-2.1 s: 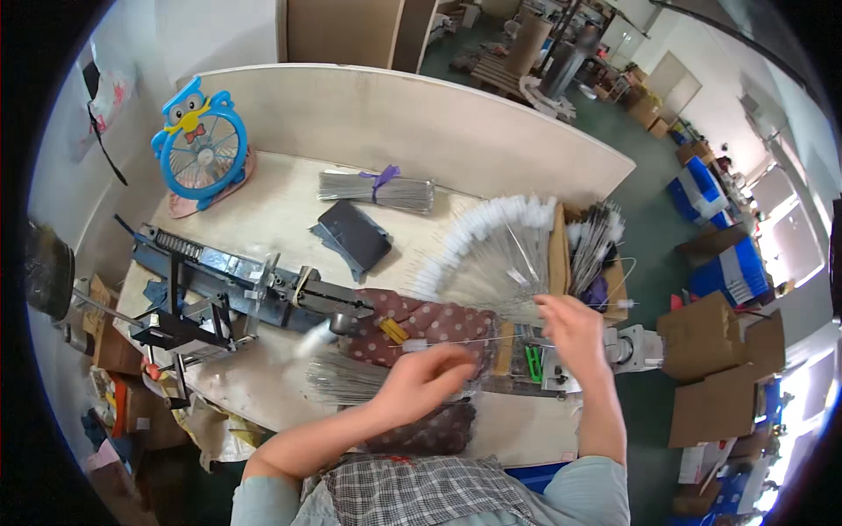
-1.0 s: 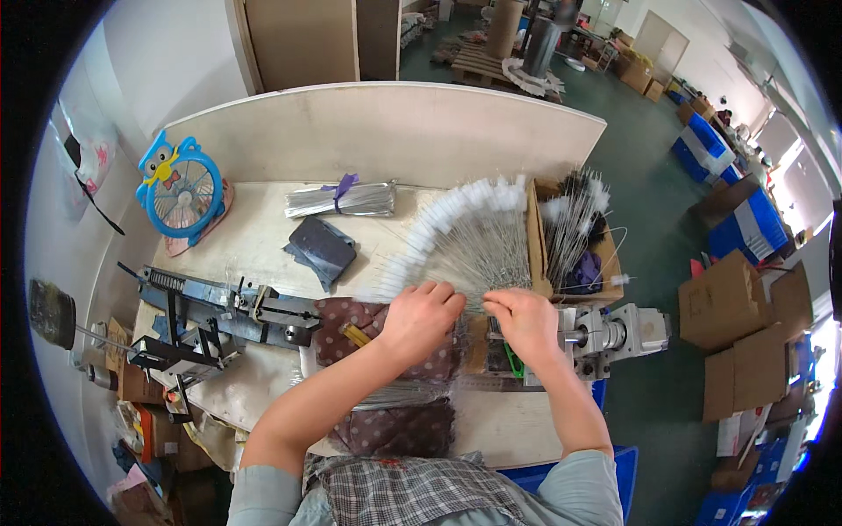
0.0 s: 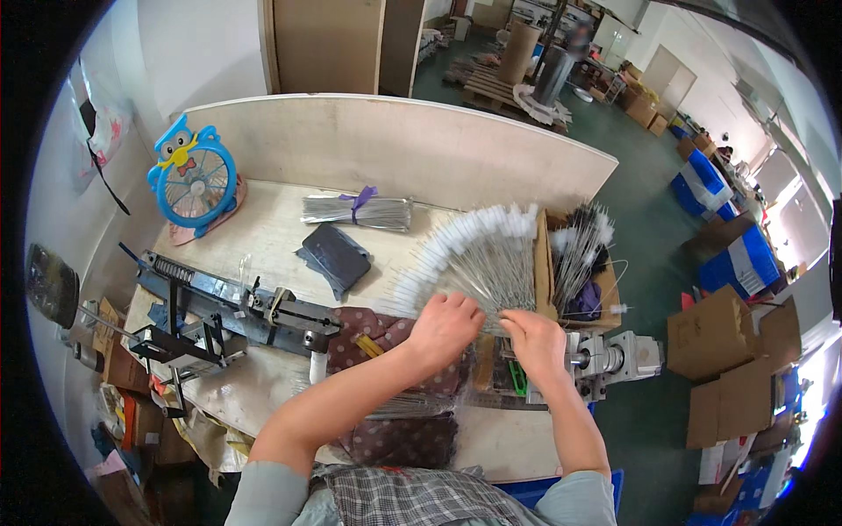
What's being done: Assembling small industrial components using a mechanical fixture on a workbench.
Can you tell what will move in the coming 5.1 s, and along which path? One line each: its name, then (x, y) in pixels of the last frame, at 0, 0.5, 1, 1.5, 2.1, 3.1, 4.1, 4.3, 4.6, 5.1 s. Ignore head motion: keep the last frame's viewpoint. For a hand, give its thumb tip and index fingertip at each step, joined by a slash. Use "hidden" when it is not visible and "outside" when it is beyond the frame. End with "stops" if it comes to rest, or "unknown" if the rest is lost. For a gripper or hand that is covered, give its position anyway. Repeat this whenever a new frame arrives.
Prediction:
white-wrapped lever handle: (318, 366) (318, 366) (344, 365) (350, 374) (341, 368) stops
yellow bristle clip: (370, 347) (370, 347) (370, 347) (370, 347) (377, 365) (397, 364) (433, 349) (422, 359) (372, 322) (373, 330)
wire brush stem: hidden (378, 347) (374, 341) (370, 335) (409, 339) stops
tuft of white bristles: hidden hidden hidden hidden hidden hidden (410, 339) (386, 335) (371, 330) (363, 332)
left hand: (467, 330)/(474, 318) (377, 383)/(386, 385) (326, 346)/(338, 367) (362, 362)/(365, 363) (235, 365)/(248, 369) (239, 357)/(254, 362) (403, 346)/(411, 350) (383, 342)/(392, 345) (365, 338)/(375, 341) (337, 330)/(371, 335)
right hand: (503, 325)/(504, 317) (397, 353)/(399, 345) (353, 332)/(357, 328) (383, 348)/(382, 337) (381, 372)/(386, 361) (401, 370)/(403, 359) (443, 353)/(439, 340) (437, 358)/(431, 345) (384, 328)/(385, 318) (377, 338)/(379, 321)

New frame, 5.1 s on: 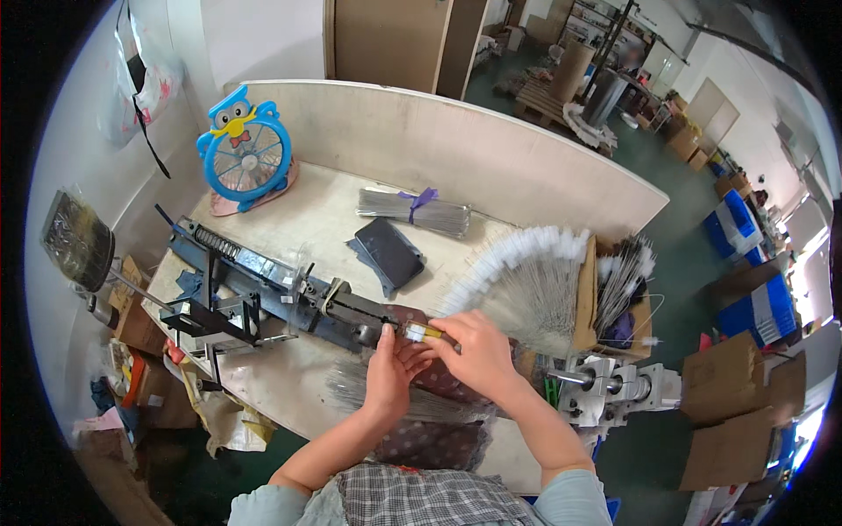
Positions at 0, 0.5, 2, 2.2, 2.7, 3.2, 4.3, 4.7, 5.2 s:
white-wrapped lever handle: (389, 365) (389, 365) (389, 365) (389, 365) (389, 365) (389, 365) (399, 360) (361, 349) (361, 349)
yellow bristle clip: (425, 331) (420, 328) (420, 332) (420, 331) (423, 337) (423, 351) stops
wire brush stem: (467, 349) (467, 349) (467, 349) (467, 349) (467, 349) (467, 349) (467, 349) (467, 349) (453, 359)
tuft of white bristles: (414, 333) (412, 331) (416, 335) (418, 335) (438, 343) (438, 343) (438, 343) (438, 343) (443, 358)
left hand: (390, 327)/(423, 336) (407, 339)/(414, 334) (415, 338)/(418, 337) (416, 337)/(420, 336) (379, 334)/(415, 334) (296, 362)/(301, 351) (392, 349)/(406, 354) (460, 427)/(480, 447) (510, 374)/(516, 354)
right hand: (431, 341)/(436, 324) (425, 346)/(424, 330) (434, 349)/(434, 331) (436, 349)/(438, 331) (461, 361)/(461, 349) (469, 409)/(467, 400) (471, 410)/(468, 406) (470, 411)/(468, 408) (488, 411)/(486, 407)

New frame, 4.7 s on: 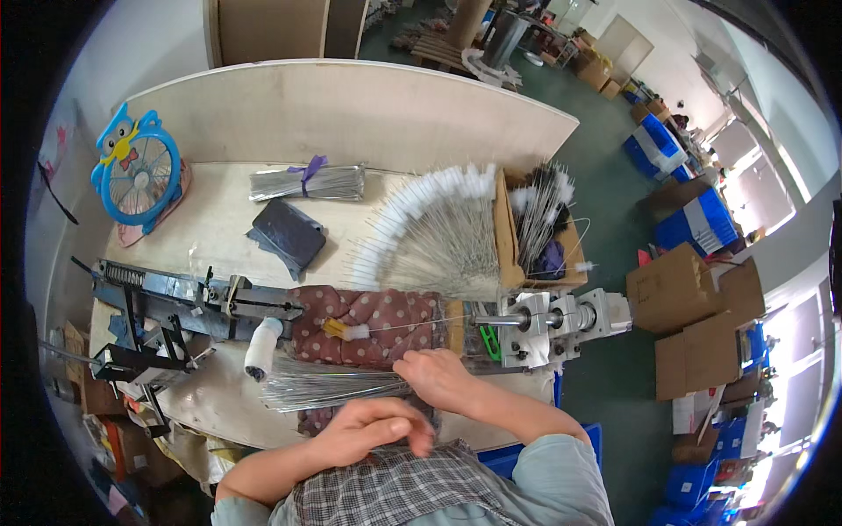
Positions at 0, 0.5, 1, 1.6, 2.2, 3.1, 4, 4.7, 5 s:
white-wrapped lever handle: (263, 347) (263, 347) (263, 347) (263, 347) (262, 350) (305, 355) stops
yellow bristle clip: (335, 329) (335, 329) (335, 329) (335, 329) (339, 336) (342, 345) (377, 309) (369, 316) (341, 302)
wire brush stem: (408, 325) (376, 330) (384, 313) hidden hidden hidden hidden hidden hidden
wire brush stem: hidden hidden hidden (438, 310) (312, 311) (349, 310) stops
tuft of white bristles: (355, 333) (357, 332) (346, 316) hidden hidden hidden hidden hidden hidden
tuft of white bristles: hidden hidden hidden hidden hidden hidden (345, 325) (327, 309) (322, 314)
left hand: (393, 404)/(425, 417) (437, 332)/(438, 309) (460, 308)/(462, 296) (398, 398)/(406, 382) (269, 343)/(292, 349) (295, 352)/(287, 347) (345, 335)/(355, 339) (334, 320)/(342, 320) (327, 316)/(338, 319)
right hand: (411, 377)/(407, 375) (429, 373)/(426, 370) (439, 373)/(434, 363) (462, 318)/(463, 314) (316, 314)/(318, 310) (345, 351)/(347, 340) (390, 313)/(387, 300) (386, 316)/(385, 304) (346, 307)/(347, 297)

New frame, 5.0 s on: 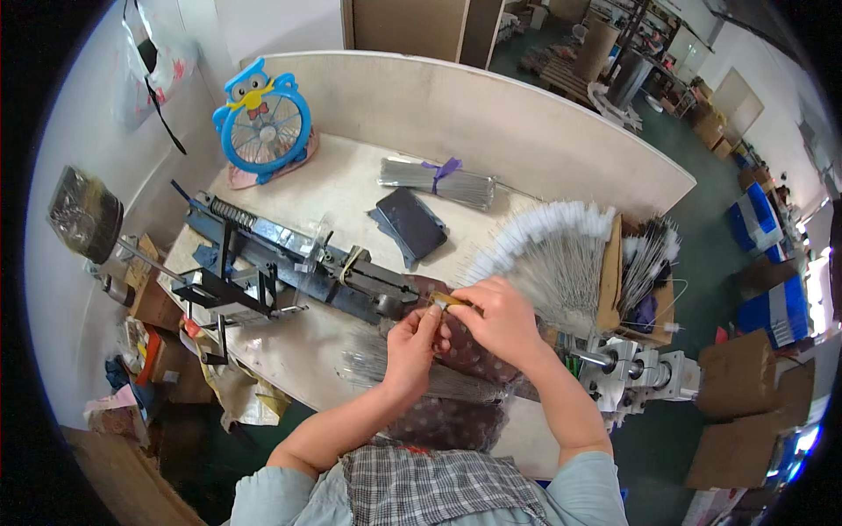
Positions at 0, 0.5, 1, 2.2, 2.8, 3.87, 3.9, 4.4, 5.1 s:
yellow bristle clip: (449, 301) (443, 310) (440, 307) (443, 302) (441, 309) (432, 323) stops
tuft of white bristles: (435, 306) (432, 305) (438, 307) (439, 303) (454, 309) (454, 309) (454, 309) (454, 309) hidden
left hand: (434, 310)/(442, 315) (412, 303)/(440, 307) (434, 312)/(441, 311) (436, 310)/(439, 308) (407, 307)/(434, 305) (287, 341)/(305, 335) (321, 340)/(338, 334) (386, 336)/(425, 368) (526, 332)/(534, 317)
right hand: (456, 307)/(459, 298) (439, 321)/(446, 296) (457, 325)/(456, 307) (455, 323)/(458, 305) (482, 333)/(485, 320) (493, 389)/(494, 383) (493, 388)/(493, 382) (573, 379)/(568, 367) (551, 342)/(549, 338)

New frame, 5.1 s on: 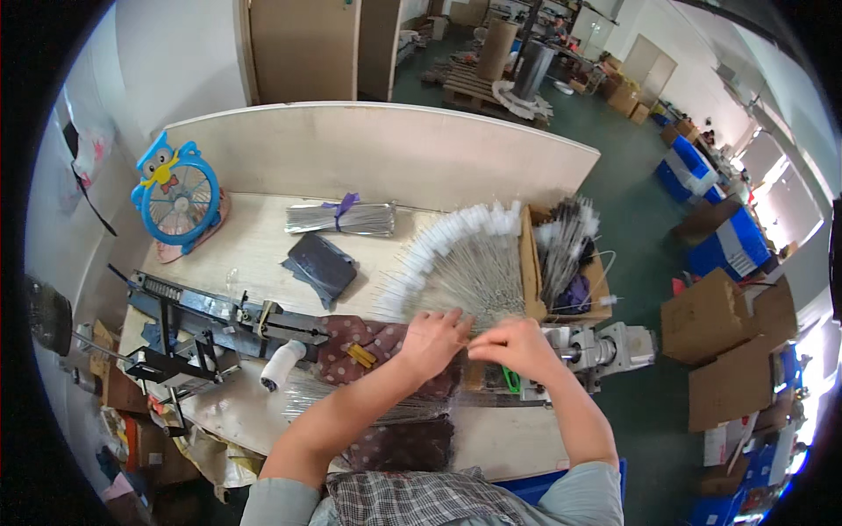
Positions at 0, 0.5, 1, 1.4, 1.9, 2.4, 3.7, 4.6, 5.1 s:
white-wrapped lever handle: (282, 364) (282, 364) (282, 364) (346, 375) stops
yellow bristle clip: (362, 355) (362, 355) (362, 355) (362, 355) (364, 354) (373, 369) (366, 331) stops
wire brush stem: (463, 347) (445, 347) (330, 332) (352, 338) (386, 345) stops
tuft of white bristles: hidden hidden hidden hidden hidden hidden (344, 339) (339, 334) (326, 347)
left hand: (458, 343)/(462, 326) (329, 393)/(331, 386) (331, 381)/(339, 382) (352, 363)/(345, 378) (359, 374)/(357, 370) (230, 376)/(243, 381) (353, 342)/(368, 346) (356, 343)/(358, 342) (356, 345)/(359, 343)
right hand: (478, 348)/(477, 343) (483, 345)/(483, 340) (351, 343)/(353, 336) (349, 339)/(353, 335) (378, 371)/(376, 356) (377, 376)/(386, 368) (374, 334)/(375, 327) (376, 349)/(368, 335) (375, 350)/(367, 333)

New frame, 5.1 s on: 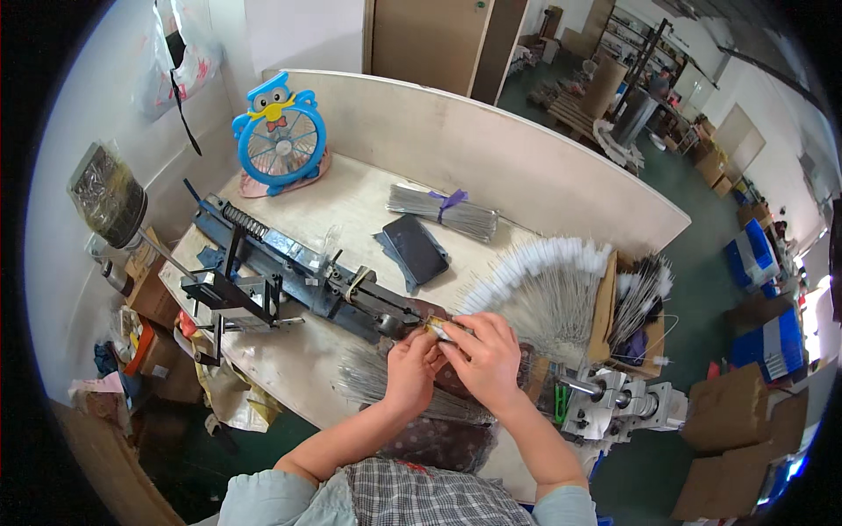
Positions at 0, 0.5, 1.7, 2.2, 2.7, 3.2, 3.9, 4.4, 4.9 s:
white-wrapped lever handle: (417, 359) (417, 359) (417, 359) (417, 359) (417, 359) (417, 359) (417, 359) (417, 359) (345, 317)
yellow bristle clip: (442, 325) (442, 320) (443, 324) (441, 336) (442, 345) (442, 345) (442, 345) (442, 345) hidden
wire brush stem: hidden hidden hidden hidden hidden hidden (549, 315) (533, 367) (417, 319)
tuft of white bristles: (438, 330) (425, 326) (435, 325) (470, 331) (470, 331) (470, 331) (470, 331) hidden hidden
left hand: (431, 335)/(435, 334) (429, 331)/(438, 330) (439, 334)/(441, 331) (402, 328)/(432, 331) (230, 341)/(242, 338) (283, 352)/(296, 351) (496, 388)/(501, 387) (525, 362)/(528, 346) (329, 319)/(361, 347)
right hand: (450, 345)/(450, 326) (445, 341)/(442, 321) (455, 346)/(463, 330) (472, 364)/(477, 352) (486, 407)/(491, 408) (497, 413)/(505, 411) (587, 356)/(587, 343) (542, 373)/(545, 368) (421, 324)/(425, 321)

